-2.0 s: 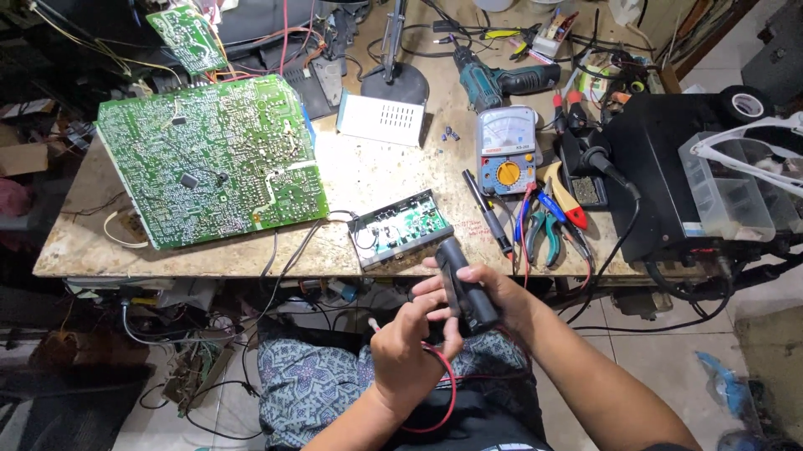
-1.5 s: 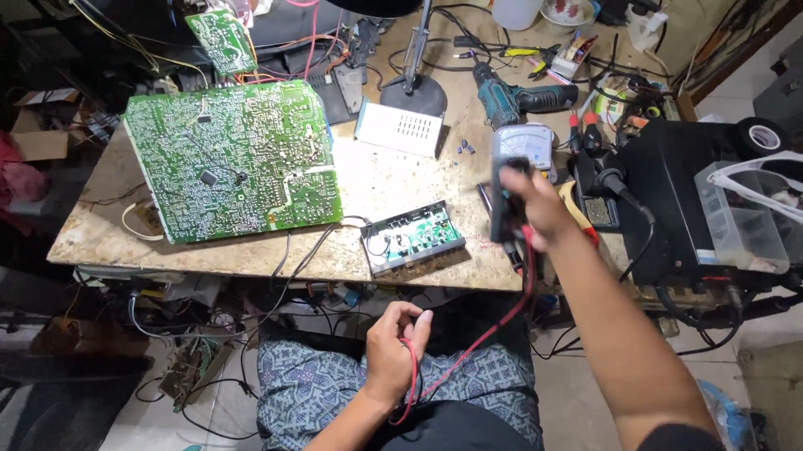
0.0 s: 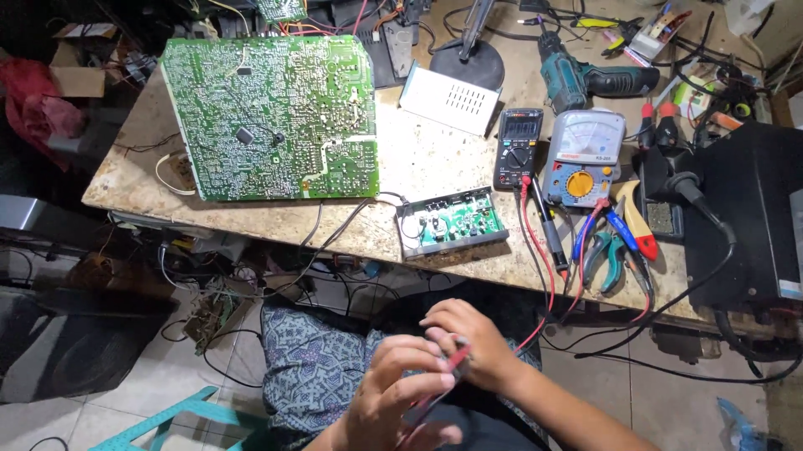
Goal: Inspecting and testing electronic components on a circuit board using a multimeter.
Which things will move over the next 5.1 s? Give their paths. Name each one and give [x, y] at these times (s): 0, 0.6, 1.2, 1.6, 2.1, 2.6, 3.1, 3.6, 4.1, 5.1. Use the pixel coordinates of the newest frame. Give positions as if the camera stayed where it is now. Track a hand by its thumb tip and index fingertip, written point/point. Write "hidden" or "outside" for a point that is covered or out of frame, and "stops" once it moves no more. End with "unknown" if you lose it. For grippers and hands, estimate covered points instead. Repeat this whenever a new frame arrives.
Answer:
red-tipped test probe: [437, 386] [476, 337] [373, 213] [387, 216] [391, 266] [402, 255] [393, 256] [393, 242] [395, 239] [400, 232]
black-tipped test probe: [462, 346] [480, 348] [515, 249] [520, 220] [518, 233] [509, 209] [493, 225] [509, 218] [500, 220] [495, 218]
left hand: [450, 431]/[448, 382] [456, 317]/[456, 296] [394, 210]/[391, 203] [403, 213]/[402, 207] [405, 263]/[399, 251] [415, 250]/[410, 239] [406, 254]/[401, 239] [404, 240]/[404, 232] [407, 241]/[408, 231] [415, 231]/[414, 227]
right hand: [433, 330]/[424, 329] [453, 329]/[456, 314] [486, 240]/[488, 229] [499, 205]/[500, 199] [503, 221]/[499, 213] [497, 203]/[497, 190] [482, 221]/[481, 208] [493, 211]/[491, 205] [481, 212]/[479, 208] [476, 211]/[474, 206]

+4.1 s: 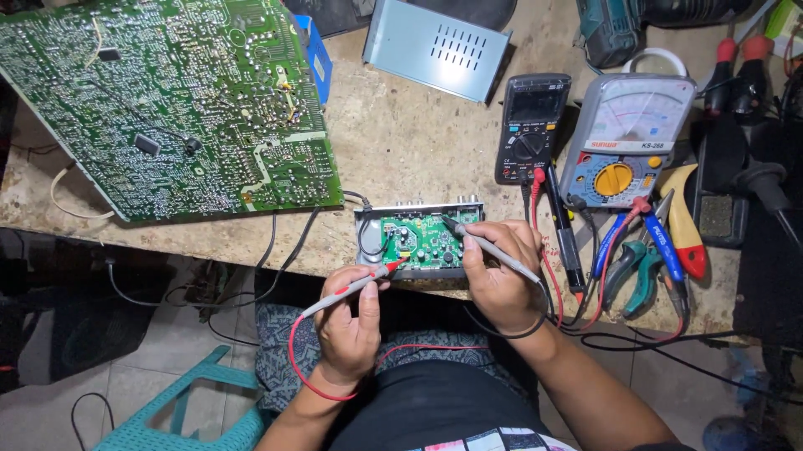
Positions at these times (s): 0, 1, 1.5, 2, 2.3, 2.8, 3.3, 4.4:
red-tipped test probe: [354, 287] [358, 284] [361, 282] [361, 282] [361, 283] [361, 285] [355, 288] [439, 395]
black-tipped test probe: [492, 251] [486, 248] [485, 248] [487, 249] [486, 249] [486, 252] [485, 253] [465, 417]
left hand: [370, 288]/[371, 273] [377, 282]/[377, 274] [383, 280]/[382, 272] [385, 280]/[383, 273] [383, 280]/[383, 273] [379, 288]/[382, 274] [373, 292]/[376, 278] [114, 249]/[111, 247]
right hand: [468, 240]/[466, 231] [461, 237]/[459, 230] [460, 237]/[460, 230] [461, 237]/[459, 229] [459, 238]/[459, 230] [461, 244]/[458, 233] [460, 245]/[457, 235] [442, 412]/[444, 402]

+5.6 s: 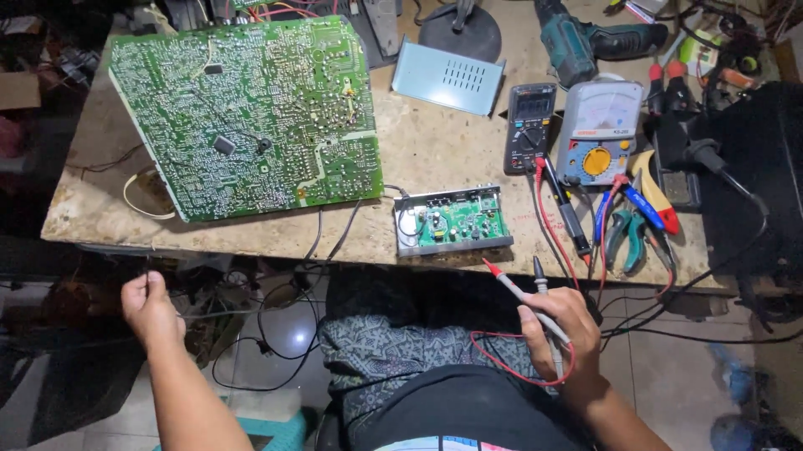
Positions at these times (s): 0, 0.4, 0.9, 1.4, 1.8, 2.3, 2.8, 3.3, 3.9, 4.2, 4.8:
red-tipped test probe: [524, 299] [512, 290] [470, 304] [538, 257] [534, 220] [529, 215] [529, 205] [501, 198] [516, 187] [519, 185] [451, 257]
black-tipped test probe: [547, 311] [534, 299] [494, 316] [552, 268] [544, 241] [536, 239] [536, 241] [506, 224] [518, 217] [519, 216] [472, 286]
small circuit board in open metal case: [452, 222] [452, 222] [452, 222] [452, 222] [452, 222] [452, 222] [452, 222] [424, 205] [433, 191] stops
large green circuit board: [248, 118] [248, 118] [248, 118] [248, 118] [244, 112] [233, 114] [214, 109] [217, 103] stops
power plug with dark cord: [146, 276] [191, 305] hidden hidden hidden hidden hidden hidden hidden hidden hidden
left hand: [153, 274]/[152, 278] [194, 311]/[196, 312] [324, 311]/[308, 302] [322, 221]/[326, 208] [283, 210]/[286, 206] [242, 214]/[255, 206] [200, 215]/[213, 209] [367, 243]/[362, 227] [389, 228]/[381, 215] [391, 230]/[379, 214] [442, 259]/[453, 248]
right hand: [525, 312]/[526, 301] [517, 305]/[517, 293] [473, 329]/[475, 312] [520, 277]/[522, 263] [504, 253]/[519, 234] [503, 249]/[513, 233] [498, 250]/[511, 233] [468, 229]/[480, 218] [483, 220]/[492, 212] [485, 217]/[494, 209] [450, 294]/[443, 279]

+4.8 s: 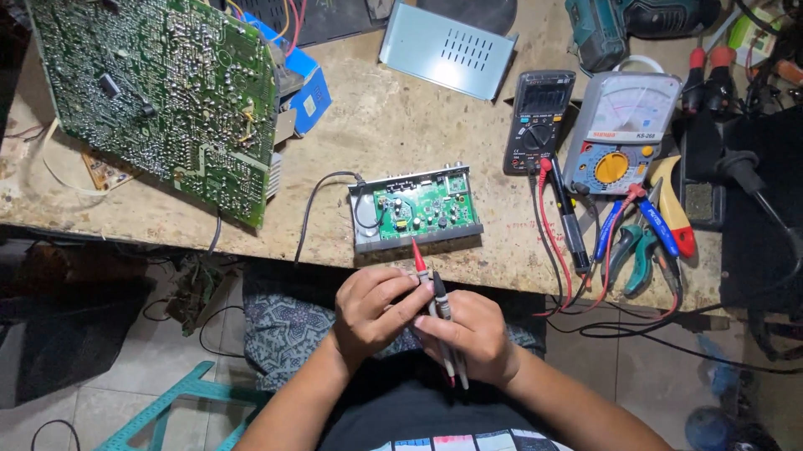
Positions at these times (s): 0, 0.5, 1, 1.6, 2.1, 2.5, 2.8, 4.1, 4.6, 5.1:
red-tipped test probe: [428, 294] [349, 222] [363, 217] [391, 214] [378, 226] stops
black-tipped test probe: [449, 328] [499, 228] [498, 219] [497, 227] [457, 231] [456, 233] [455, 232] [475, 218] stops
left hand: [417, 298]/[431, 285] [370, 207]/[368, 198] [383, 207]/[381, 197] [409, 208]/[408, 197] [399, 216]/[395, 205] [397, 218]/[393, 207] [398, 218]/[394, 208] [390, 226]/[391, 217] stops
right hand: [423, 335]/[417, 319] [481, 219]/[498, 195] [475, 206]/[472, 201] [473, 214]/[466, 204] [424, 243]/[446, 232] [426, 241]/[444, 231] [426, 241]/[444, 230] [455, 205]/[456, 197] stops

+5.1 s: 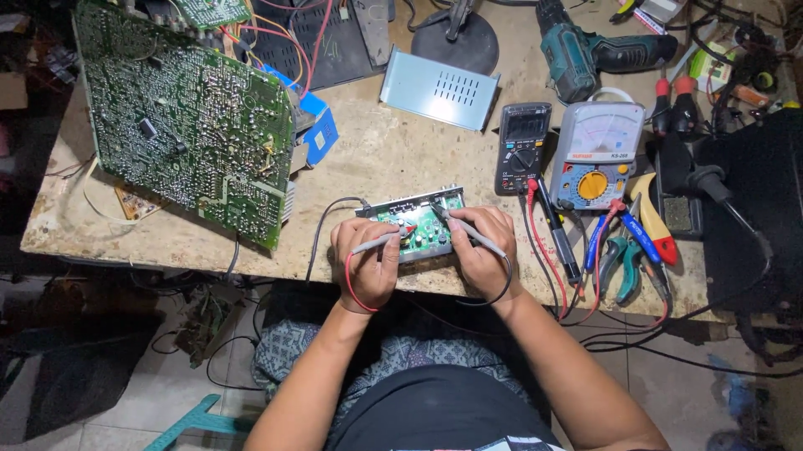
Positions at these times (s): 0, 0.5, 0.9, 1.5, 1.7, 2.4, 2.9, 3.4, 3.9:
left hand: [397, 234]/[397, 232] [398, 233]/[398, 231] [398, 233]/[397, 232] [404, 237]/[403, 237] [406, 236]/[405, 235] [407, 237]/[405, 234] [408, 236]/[406, 233] [408, 241]/[407, 239] [407, 225]/[410, 220]

